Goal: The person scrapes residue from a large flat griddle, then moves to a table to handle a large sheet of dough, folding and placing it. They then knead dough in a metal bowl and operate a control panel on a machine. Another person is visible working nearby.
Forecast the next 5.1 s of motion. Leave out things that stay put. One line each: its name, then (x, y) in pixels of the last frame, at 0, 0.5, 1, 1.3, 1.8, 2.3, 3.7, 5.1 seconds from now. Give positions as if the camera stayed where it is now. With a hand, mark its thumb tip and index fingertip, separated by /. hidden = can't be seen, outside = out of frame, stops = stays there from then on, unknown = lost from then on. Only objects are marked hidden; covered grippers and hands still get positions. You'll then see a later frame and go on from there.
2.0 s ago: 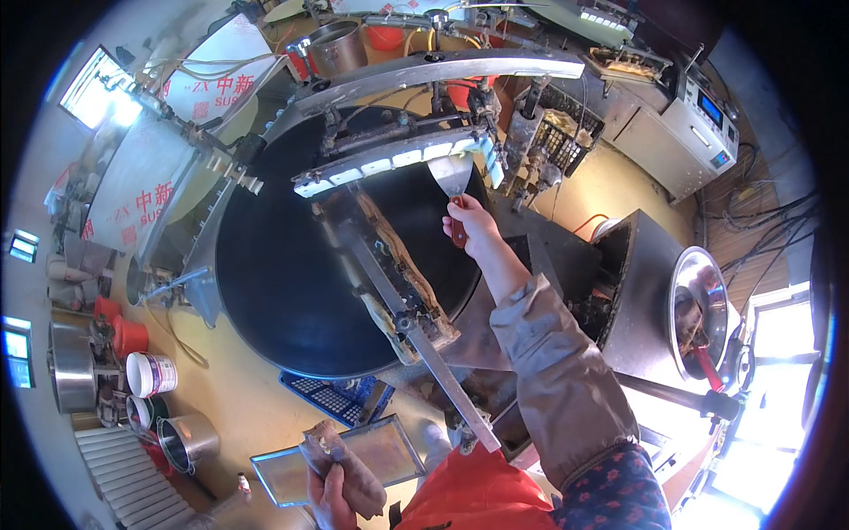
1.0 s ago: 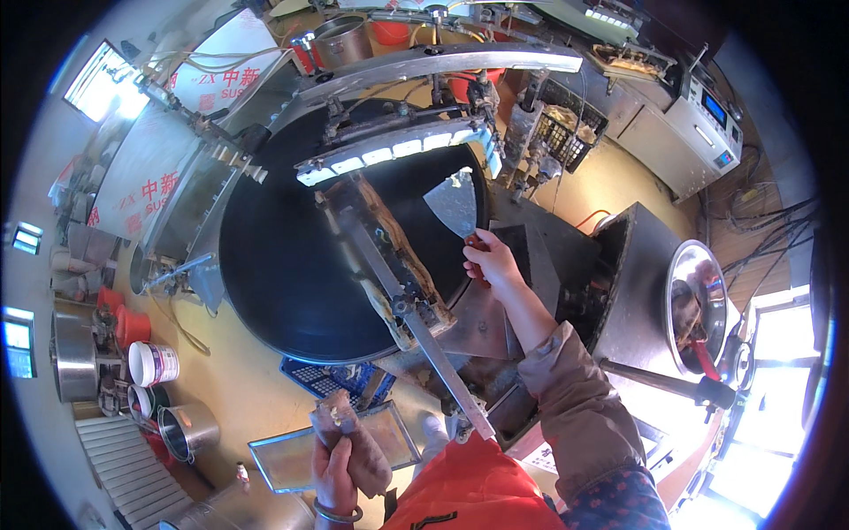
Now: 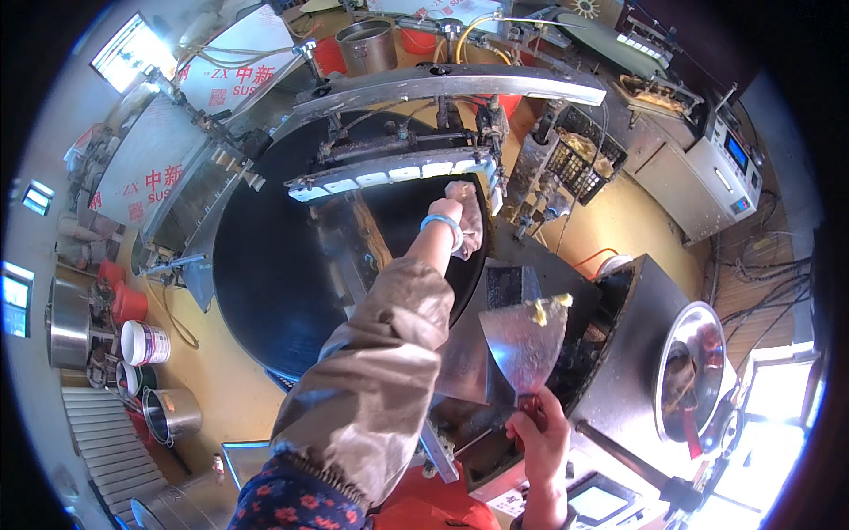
metal scraper with red-brown handle: (525, 358) (534, 370) (518, 374) (501, 372) (459, 370) (388, 418) (314, 529) outside
folded brownish cloth: (466, 216) (461, 205) (405, 208) (353, 214) (251, 234) (179, 410) outside outside
left hand: (456, 205)/(457, 209) (448, 183)/(453, 175) (386, 194)/(392, 186) (336, 204)/(343, 198) (250, 227)/(252, 215) (197, 373)/(200, 340) (244, 516)/(247, 504) (371, 529)/(380, 510)
right hand: (516, 417)/(525, 390) (519, 430)/(529, 401) (506, 434)/(515, 405) (491, 432)/(500, 406) (460, 429)/(462, 398) (406, 469)/(402, 438) outside outside

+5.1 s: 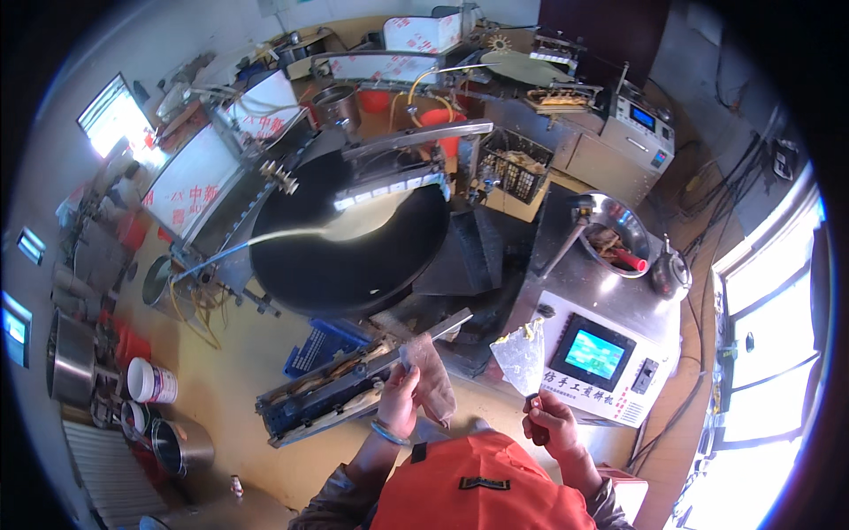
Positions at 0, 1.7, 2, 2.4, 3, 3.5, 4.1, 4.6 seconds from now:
metal scraper with red-brown handle: (524, 368) (711, 338) (718, 322) (714, 280) (691, 216) (660, 165) (609, 114) (599, 94)
folded brownish cloth: (430, 378) (649, 304) (649, 304) (649, 304) (649, 304) hidden hidden hidden
left hand: (414, 371)/(417, 358) (612, 332)/(600, 327) (664, 335)/(661, 340) (717, 304)/(712, 300) (702, 227)/(701, 227) (668, 171)/(671, 174) (621, 121)/(623, 123) (605, 101)/(605, 100)
right hand: (532, 410)/(530, 405) (713, 366)/(710, 359) (724, 344)/(718, 338) (722, 304)/(716, 296) (706, 239)/(695, 223) (678, 175)/(675, 175) (651, 127)/(651, 126) (642, 94)/(642, 93)

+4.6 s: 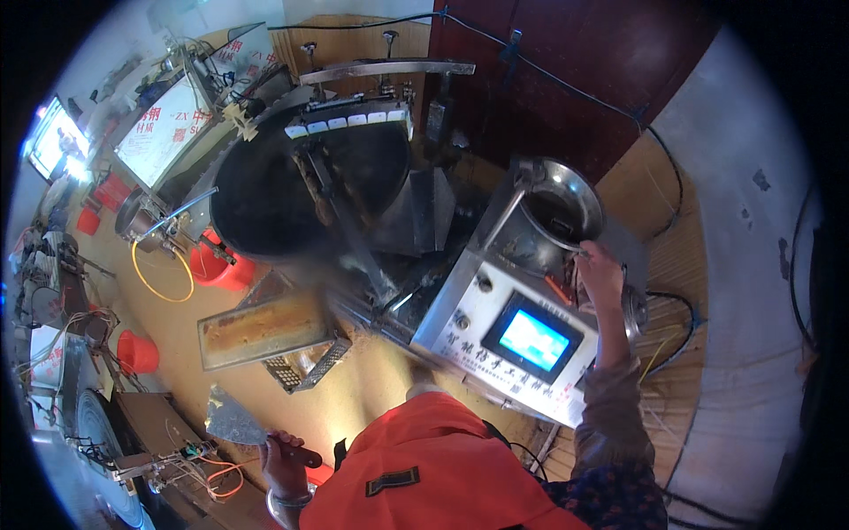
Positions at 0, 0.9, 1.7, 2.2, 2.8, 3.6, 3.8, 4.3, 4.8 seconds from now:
metal scraper with red-brown handle: (247, 427) (205, 380) (182, 374) (171, 385) (164, 406) (167, 401) (165, 404) (164, 396) (162, 394)
rectangular oiling pad with handle: (554, 220) (571, 206) (379, 156) (343, 204) (289, 233) (310, 223) (371, 181) (285, 208) (260, 223)
left hand: (271, 438)/(275, 433) (230, 395)/(236, 390) (199, 383)/(204, 379) (186, 392)/(192, 387) (180, 412)/(184, 407) (183, 408)/(188, 402) (187, 409)/(191, 403) (180, 404)/(186, 399) (180, 401)/(187, 396)
right hand: (578, 262)/(583, 253) (595, 204)/(610, 198) (384, 149)/(396, 144) (344, 190)/(359, 195) (287, 221)/(303, 224) (314, 208)/(327, 214) (368, 167)/(381, 176) (284, 193)/(298, 198) (260, 207)/(274, 211)

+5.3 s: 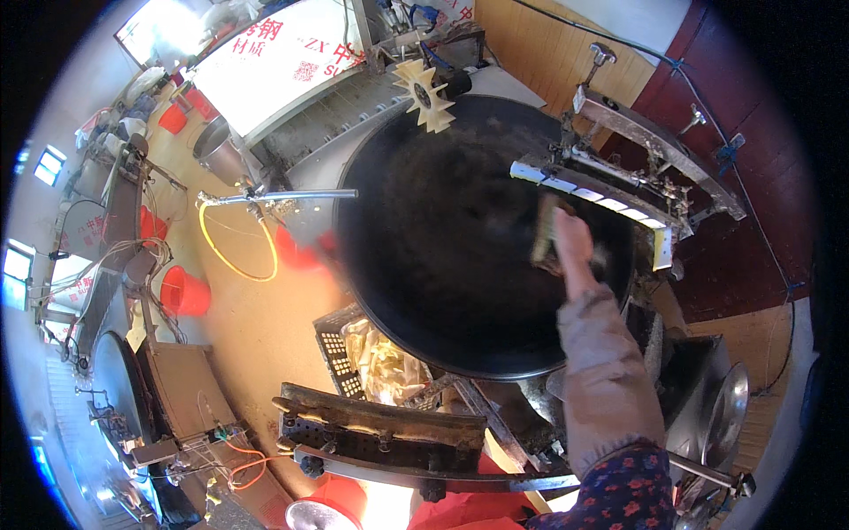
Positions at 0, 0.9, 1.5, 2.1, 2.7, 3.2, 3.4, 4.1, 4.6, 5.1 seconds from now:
metal scraper with red-brown handle: (238, 522) (241, 528) outside outside outside outside outside (227, 480) (199, 396) (194, 314)
rectangular oiling pad with handle: (549, 233) (425, 254) (465, 335) (386, 322) outside (732, 418) hidden hidden hidden hidden
left hand: outside/(278, 526) outside outside outside outside outside outside (244, 498)/(254, 491) (210, 434)/(222, 427) (193, 387)/(197, 389)
right hand: (557, 213)/(558, 226) (434, 233)/(447, 243) (467, 322)/(483, 324) (401, 310)/(423, 293) outside (744, 421)/(757, 409) (731, 410)/(740, 400) (268, 529)/(268, 513) (218, 434)/(217, 430) (199, 344)/(200, 339)

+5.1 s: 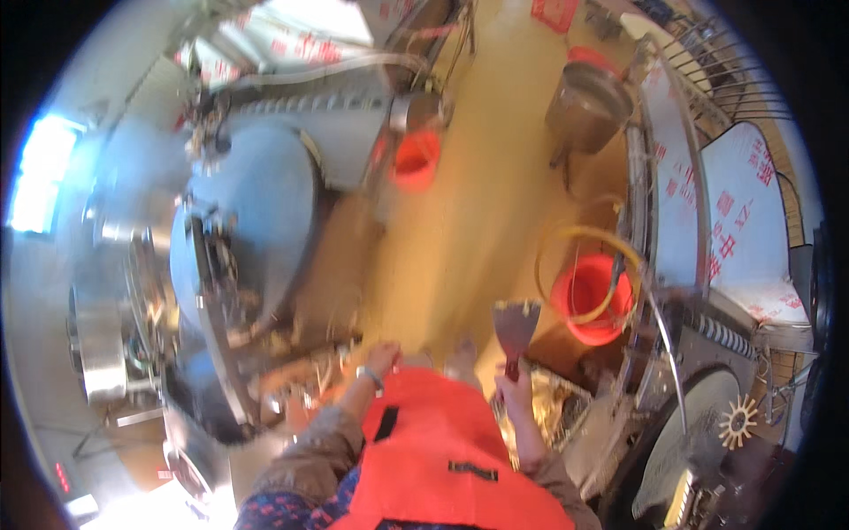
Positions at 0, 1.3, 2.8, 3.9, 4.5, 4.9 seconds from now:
metal scraper with red-brown handle: (515, 335) (505, 245) (499, 172) (345, 160) (335, 166) (334, 181)
small yellowish dough scrap: hidden (434, 240) (489, 122) (299, 159) (290, 171) hidden
left hand: (400, 348)/(402, 354) (435, 248)/(429, 247) (493, 126)/(489, 119) (315, 163)/(288, 147) (284, 167)/(286, 164) (305, 158)/(310, 156)
right hand: (499, 377)/(502, 371) (488, 257)/(490, 259) (499, 202)/(503, 203) (366, 196)/(375, 198) (354, 203)/(365, 202) (356, 215)/(367, 215)

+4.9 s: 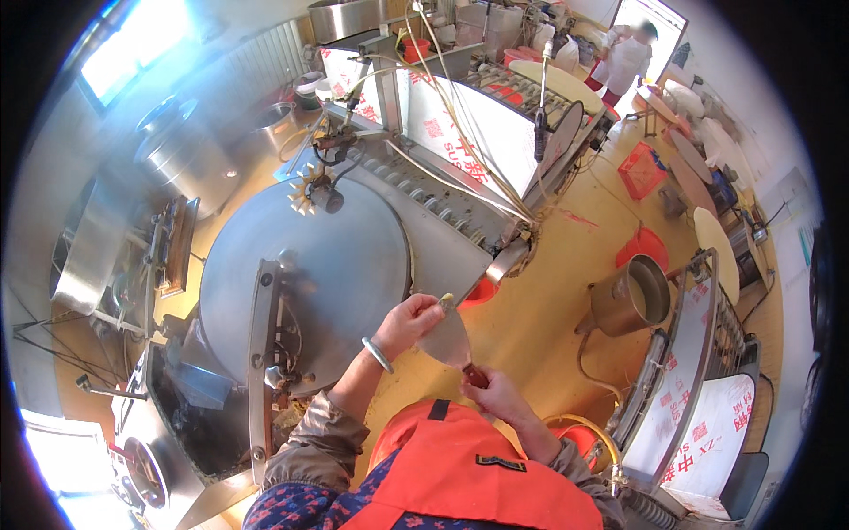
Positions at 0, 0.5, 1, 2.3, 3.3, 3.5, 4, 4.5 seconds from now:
metal scraper with red-brown handle: (450, 342) (441, 350) (436, 370) (514, 362) outside outside outside outside
left hand: (441, 314)/(439, 305) (417, 305)/(425, 304) (425, 326)/(426, 324) (361, 273)/(362, 252) (540, 483)/(542, 482) (531, 487)/(533, 488) (492, 508)/(491, 506) outside
right hand: (460, 388)/(464, 386) (459, 396)/(461, 391) (461, 406)/(464, 402) (501, 411)/(500, 411) outside outside outside outside

